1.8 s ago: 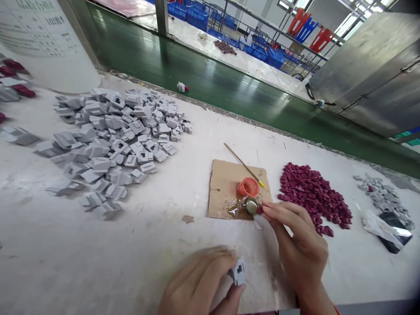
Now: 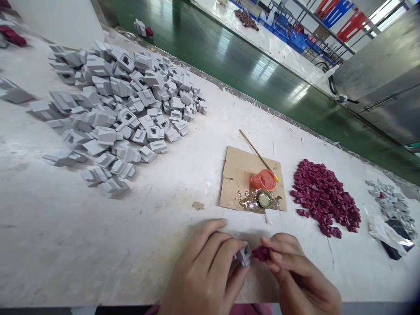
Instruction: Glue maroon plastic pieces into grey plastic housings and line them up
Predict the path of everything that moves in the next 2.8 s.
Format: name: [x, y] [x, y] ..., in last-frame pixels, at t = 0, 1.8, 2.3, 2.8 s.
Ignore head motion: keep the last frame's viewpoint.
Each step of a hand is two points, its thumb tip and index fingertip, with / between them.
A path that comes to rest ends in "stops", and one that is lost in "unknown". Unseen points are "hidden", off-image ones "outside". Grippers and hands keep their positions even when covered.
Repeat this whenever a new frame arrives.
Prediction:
grey plastic housing: hidden [191, 117] [184, 235] [247, 275]
left hand: [239, 259]/[244, 250] [207, 141]/[211, 123] [179, 236]/[193, 230] [245, 277]/[253, 273]

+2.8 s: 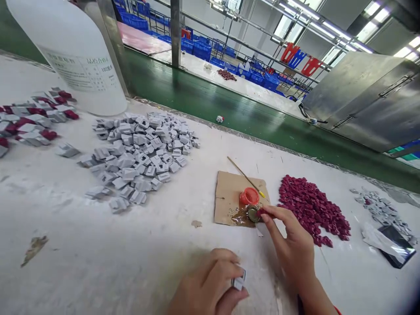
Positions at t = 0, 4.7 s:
left hand: [238, 283]/[242, 276] [242, 293]/[243, 276]
right hand: [267, 216]/[263, 210] [261, 217]/[255, 214]

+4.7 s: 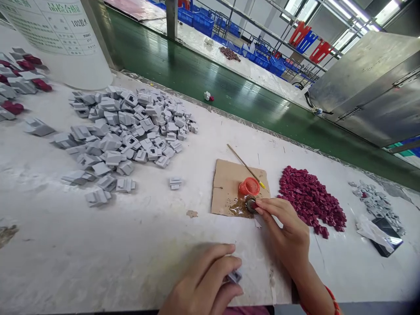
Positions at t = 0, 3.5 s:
grey plastic housing: [175, 184] [232, 271]
left hand: [239, 287]/[240, 268] [232, 282]/[237, 259]

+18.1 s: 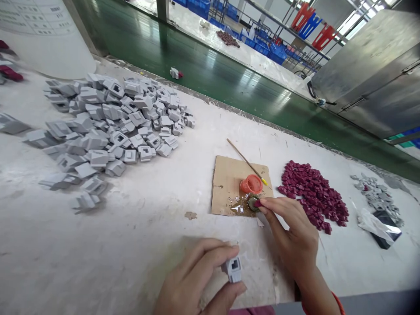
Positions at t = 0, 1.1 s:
grey plastic housing: [233, 268] [231, 260]
maroon plastic piece: [257, 203] [238, 259]
left hand: [238, 279]/[239, 254] [230, 264]/[233, 247]
right hand: [265, 208]/[261, 205] [250, 270]/[241, 265]

